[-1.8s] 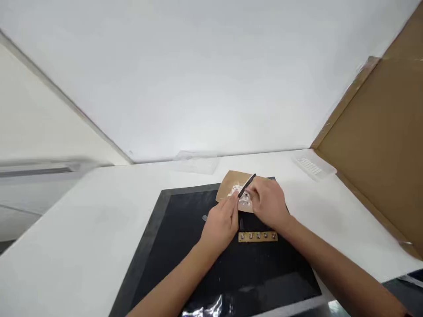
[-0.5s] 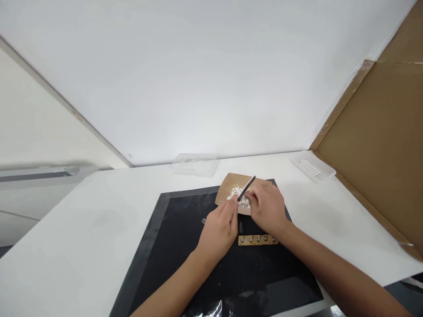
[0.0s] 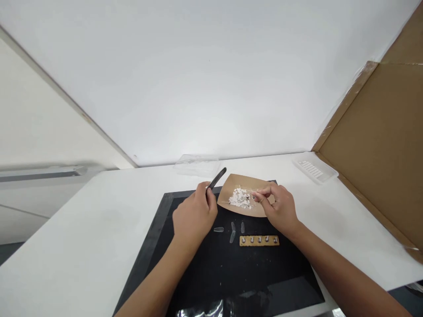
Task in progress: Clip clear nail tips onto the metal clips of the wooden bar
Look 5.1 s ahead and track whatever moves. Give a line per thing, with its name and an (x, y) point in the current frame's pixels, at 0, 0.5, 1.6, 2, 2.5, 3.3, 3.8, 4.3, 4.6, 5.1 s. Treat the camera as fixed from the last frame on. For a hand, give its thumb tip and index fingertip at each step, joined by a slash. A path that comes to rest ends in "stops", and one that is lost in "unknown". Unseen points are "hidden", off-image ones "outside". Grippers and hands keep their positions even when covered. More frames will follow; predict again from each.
black nail file: (212, 184) hidden (173, 228) stops
clear nail tip: (252, 193) (248, 202) (244, 220) (238, 228) (244, 239) stops
left hand: (208, 192)/(207, 187) (202, 205)/(198, 209) (247, 223)/(244, 224) (238, 221)/(236, 231) (225, 216)/(225, 226) (227, 218)/(227, 228) (224, 214)/(224, 226) (218, 210)/(212, 221) (216, 221)/(209, 230) (221, 235)/(220, 236)
right hand: (254, 191)/(259, 198) (251, 203)/(262, 211) (242, 225)/(248, 218) (235, 243)/(247, 229) (238, 261)/(247, 234) (239, 259)/(246, 236) (239, 265)/(241, 232) (237, 253)/(247, 243) stops

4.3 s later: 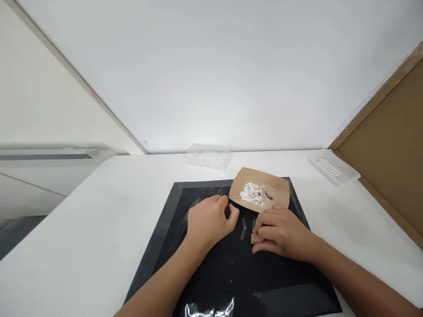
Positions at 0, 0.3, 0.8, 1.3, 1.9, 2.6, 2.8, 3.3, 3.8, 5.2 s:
clear nail tip: (229, 226) (229, 226) (230, 226) (253, 216) (257, 218) (260, 208) (258, 208) (256, 211) (261, 202) (263, 194)
left hand: (230, 204)/(224, 215) (227, 215)/(220, 224) (233, 229)/(231, 231) (251, 219)/(252, 222) (256, 221)/(258, 223) (256, 220)/(261, 212) (255, 216)/(259, 213) (254, 214)/(260, 214) (242, 210)/(243, 212) unknown
right hand: (251, 252)/(260, 242) (249, 250)/(261, 243) (250, 251)/(259, 242) (251, 231)/(255, 214) (256, 224)/(260, 228) (263, 205)/(265, 212) (262, 207)/(263, 214) (257, 217)/(262, 218) (267, 203)/(269, 208) (269, 197)/(272, 204)

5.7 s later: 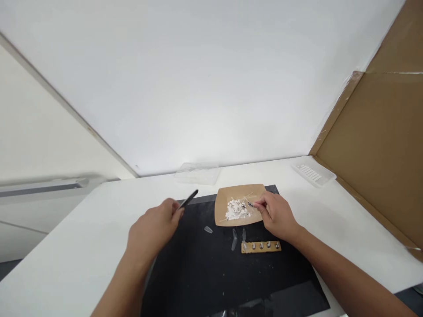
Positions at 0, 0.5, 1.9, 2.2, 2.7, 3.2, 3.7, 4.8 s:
black nail file: (180, 208) (229, 209) (233, 209) (234, 208) (233, 207) (234, 207) (235, 207) (206, 196)
clear nail tip: (250, 203) (251, 202) (241, 205) (243, 198) (242, 196) (242, 195) (241, 196) (246, 198)
left hand: (181, 209)/(178, 213) (228, 213)/(233, 209) (234, 212)/(239, 221) (235, 211)/(238, 225) (235, 211)/(238, 227) (235, 211)/(240, 220) (234, 211)/(237, 226) (209, 198)/(210, 198)
right hand: (256, 203)/(259, 209) (255, 202)/(258, 207) (245, 200)/(248, 208) (244, 200)/(248, 209) (244, 198)/(248, 207) (244, 197)/(247, 206) (242, 198)/(246, 207) (249, 196)/(253, 204)

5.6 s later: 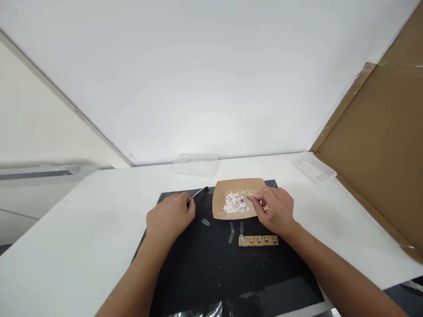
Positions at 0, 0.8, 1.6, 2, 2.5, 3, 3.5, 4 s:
black nail file: (189, 200) (196, 210) stops
clear nail tip: (247, 196) (244, 211) (247, 219) (246, 219) (252, 238) stops
left hand: (193, 200)/(190, 207) (239, 213)/(243, 210) (247, 223)/(243, 216) (248, 224)/(243, 217) (246, 247)/(245, 241) (250, 263)/(250, 245) (250, 252)/(256, 241) (239, 231)/(240, 237)
right hand: (252, 196)/(259, 204) (246, 213)/(256, 224) (240, 229)/(253, 218) (241, 227)/(248, 220) (247, 256)/(255, 234) (247, 254)/(256, 235) (248, 255)/(255, 236) (248, 258)/(250, 236)

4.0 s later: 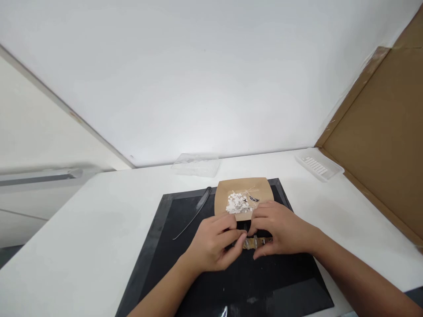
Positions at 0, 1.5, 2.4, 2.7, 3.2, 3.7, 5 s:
black nail file: (196, 214) (196, 214) (196, 214) (196, 214) (196, 214) (199, 206) (224, 202)
clear nail tip: (234, 241) (234, 241) (235, 229) (238, 221) (242, 218) (254, 196) (256, 196)
left hand: (242, 234)/(243, 240) (230, 246)/(234, 239) (230, 225)/(230, 232) (234, 219)/(238, 222) (240, 221)/(243, 220) (198, 206)/(194, 213) (226, 203)/(229, 197)
right hand: (252, 262)/(253, 238) (253, 230)/(262, 227) (247, 228)/(255, 222) (244, 229)/(246, 219) (244, 220)/(247, 222) (260, 198)/(259, 201) (260, 197)/(260, 201)

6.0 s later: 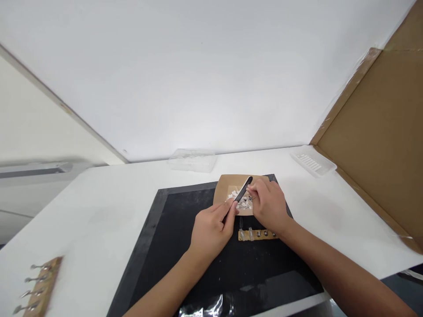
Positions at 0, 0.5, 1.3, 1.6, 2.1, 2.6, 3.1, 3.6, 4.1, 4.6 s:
black nail file: (236, 200) (235, 196) (234, 194) (233, 193) (230, 194) (229, 198) (232, 199) (231, 196) (191, 193) (202, 190)
clear nail tip: (248, 188) (238, 195) (239, 191) (240, 187) (240, 190) (247, 184) (245, 186) (240, 189) (245, 190) (239, 207)
left hand: (235, 205)/(238, 210) (231, 203)/(234, 204) (231, 202)/(233, 206) (231, 201)/(232, 204) (229, 201)/(230, 197) (229, 199)/(230, 189) (230, 202)/(237, 197) (229, 200)/(234, 195) (196, 191)/(196, 189) (225, 199)/(226, 201)
right hand: (251, 188)/(250, 197) (243, 190)/(244, 200) (243, 189)/(245, 199) (244, 188)/(246, 197) (246, 188)/(249, 197) (251, 187)/(253, 193) (248, 187)/(250, 194) (243, 189)/(246, 196) (248, 190)/(253, 197) (245, 207)/(256, 218)

